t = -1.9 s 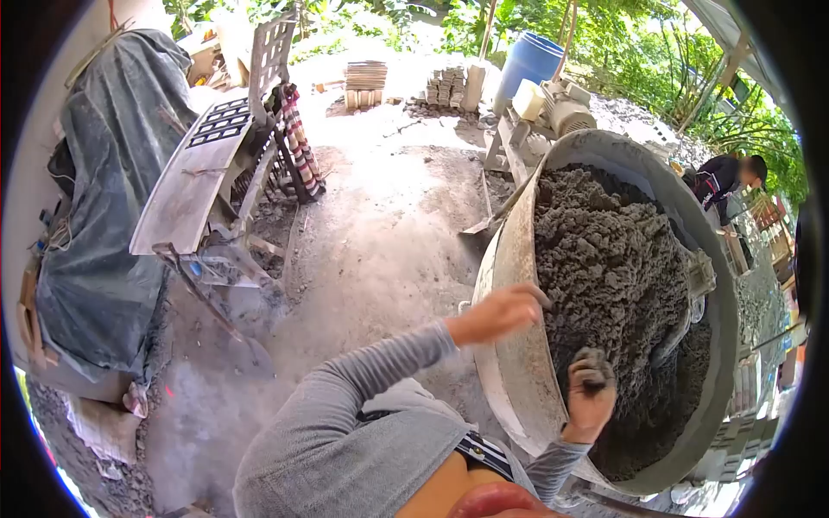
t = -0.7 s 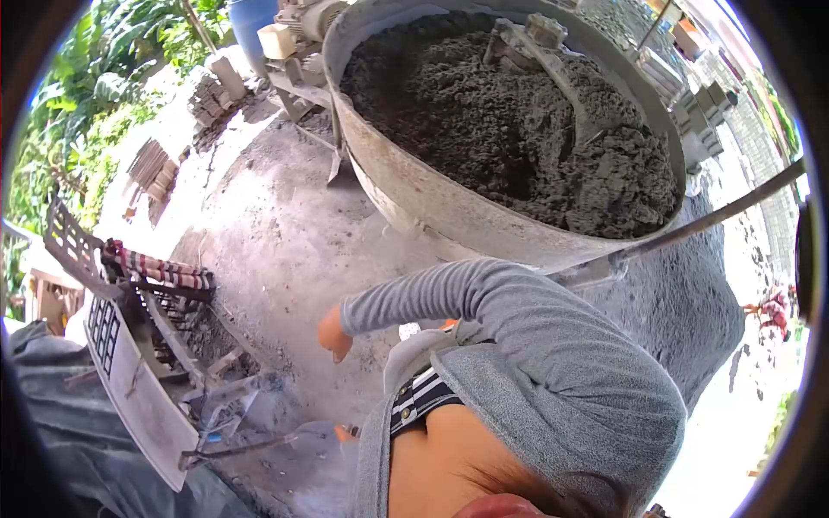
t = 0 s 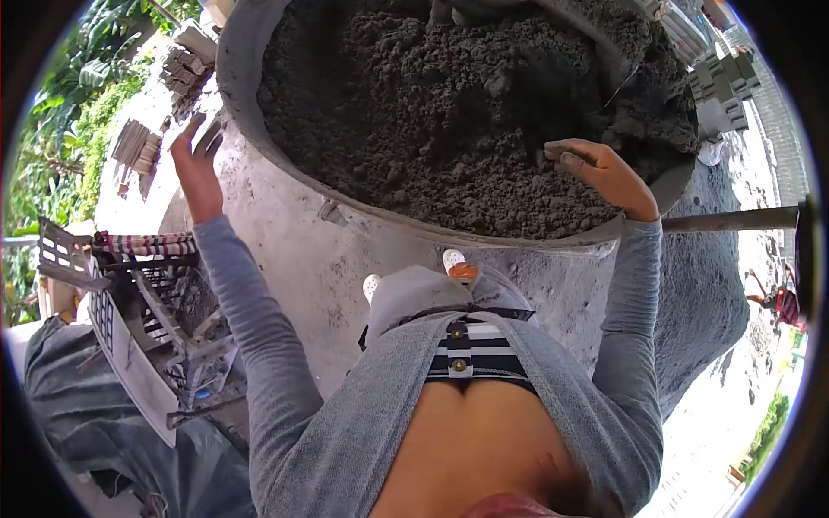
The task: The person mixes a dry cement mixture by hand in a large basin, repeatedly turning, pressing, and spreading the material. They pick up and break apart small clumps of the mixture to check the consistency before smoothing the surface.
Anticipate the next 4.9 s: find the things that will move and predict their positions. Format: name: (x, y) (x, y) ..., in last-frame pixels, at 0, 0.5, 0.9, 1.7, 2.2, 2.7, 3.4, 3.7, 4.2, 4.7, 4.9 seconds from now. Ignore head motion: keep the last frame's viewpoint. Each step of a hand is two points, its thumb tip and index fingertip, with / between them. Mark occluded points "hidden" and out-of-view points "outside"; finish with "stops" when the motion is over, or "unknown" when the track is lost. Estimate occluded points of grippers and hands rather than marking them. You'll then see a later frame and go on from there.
gray cement clump: hidden hidden hidden hidden hidden (523, 189) (537, 133) (548, 218) (582, 152) (774, 182) hidden
small dark cement clump: hidden hidden hidden hidden hidden hidden hidden hidden (555, 127) (425, 106) (357, 184)
left hand: (180, 136)/(196, 117) (442, 95)/(442, 96) (437, 179)/(417, 188) (455, 179)/(448, 176) (458, 164)/(445, 154) (464, 122)/(453, 113) (452, 92)/(450, 117) (517, 217)/(496, 231) (571, 154)/(555, 156) (439, 118)/(436, 113) (371, 176)/(365, 170)
right hand: (562, 158)/(549, 147) (565, 121)/(554, 120) (545, 157)/(543, 149) (538, 187)/(548, 180) (517, 202)/(533, 194) (521, 209)/(521, 186) (537, 147)/(537, 133) (546, 231)/(539, 220) (589, 138)/(571, 137) (769, 161)/(766, 158) unknown

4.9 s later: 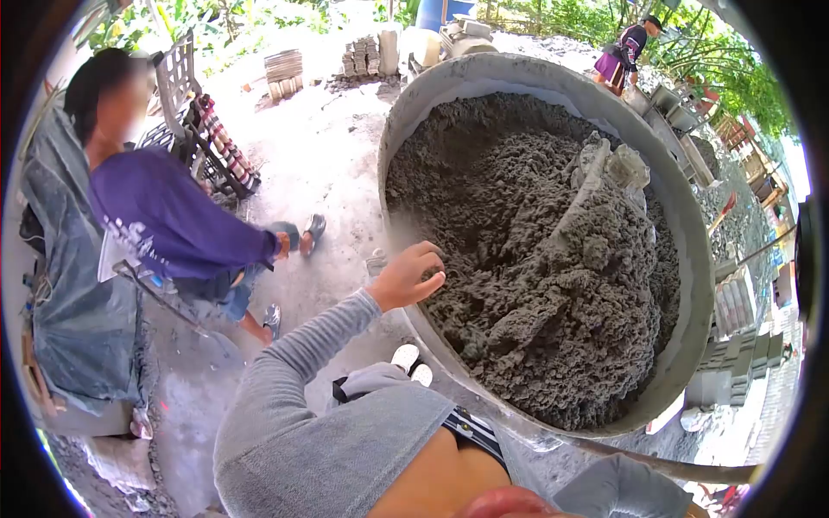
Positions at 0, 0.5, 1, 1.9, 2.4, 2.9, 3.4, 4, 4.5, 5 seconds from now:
small dark cement clump: (431, 272) (448, 258) (447, 265) hidden hidden hidden hidden hidden hidden hidden
left hand: (443, 275)/(442, 268) (460, 261)/(452, 255) (452, 265)/(450, 257) (470, 249)/(482, 240) (512, 219)/(516, 205) (500, 215)/(498, 201) (492, 208)/(495, 190) (488, 212)/(487, 200) (494, 163)/(494, 149) (484, 144)/(489, 133)

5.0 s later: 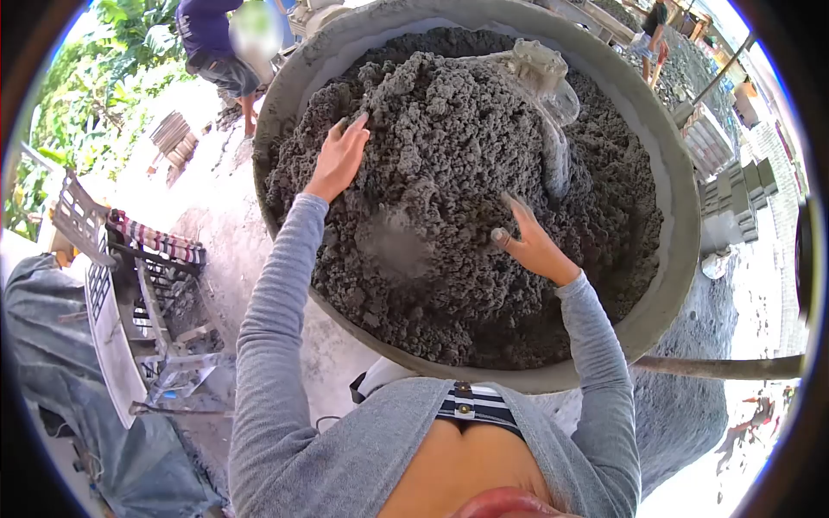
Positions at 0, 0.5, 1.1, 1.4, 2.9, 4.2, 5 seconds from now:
left hand: (362, 136)/(363, 118) (485, 187)/(476, 145) (611, 269)/(598, 242) (587, 274)/(579, 271) (445, 225)/(445, 209) (446, 244)/(440, 235) (432, 215)/(432, 204)
right hand: (494, 238)/(503, 197) (575, 239)/(589, 220) (611, 283)/(634, 263) (590, 295)/(600, 270) (467, 263)/(483, 235) (500, 300)/(502, 287) (521, 290)/(521, 274)

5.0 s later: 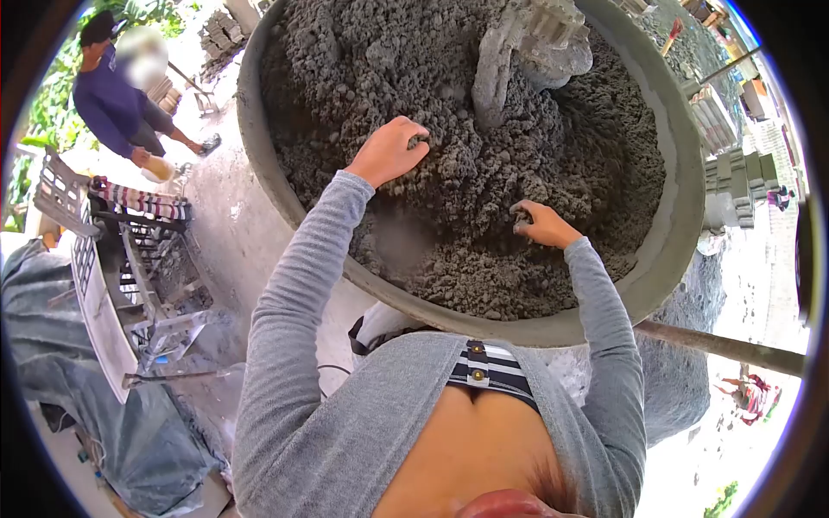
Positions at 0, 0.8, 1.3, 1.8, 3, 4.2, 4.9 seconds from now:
gray cement clump: hidden hidden hidden hidden (541, 247) (500, 283) (611, 233)
left hand: (421, 146)/(422, 135) (379, 106)/(358, 78) (530, 225)/(514, 166) (558, 223)/(570, 200) (401, 277)/(392, 274) (487, 273)/(482, 281) (448, 166)/(446, 152)
right hand: (517, 234)/(517, 217) (513, 170)/(510, 166) (565, 216)/(566, 195) (562, 234)/(587, 213) (537, 252)/(539, 230) (498, 290)/(487, 280) (632, 225)/(619, 213)

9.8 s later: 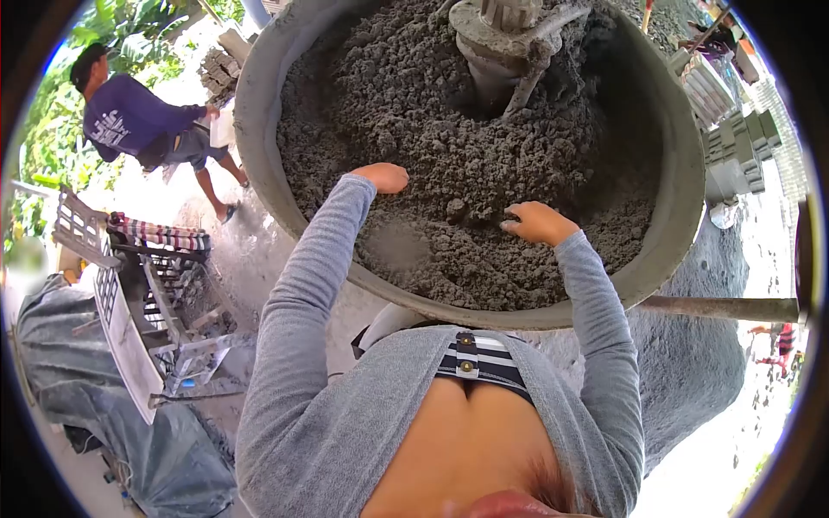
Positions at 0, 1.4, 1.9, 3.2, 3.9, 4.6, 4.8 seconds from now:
gray cement clump: hidden (406, 153) (394, 124) (304, 98) (347, 117) (384, 139) hidden
left hand: (402, 181)/(406, 179) (403, 156)/(409, 148) (388, 131)/(394, 116) (275, 82)/(290, 97) (344, 77)/(366, 99) (385, 106)/(392, 134) (379, 127)/(363, 147)

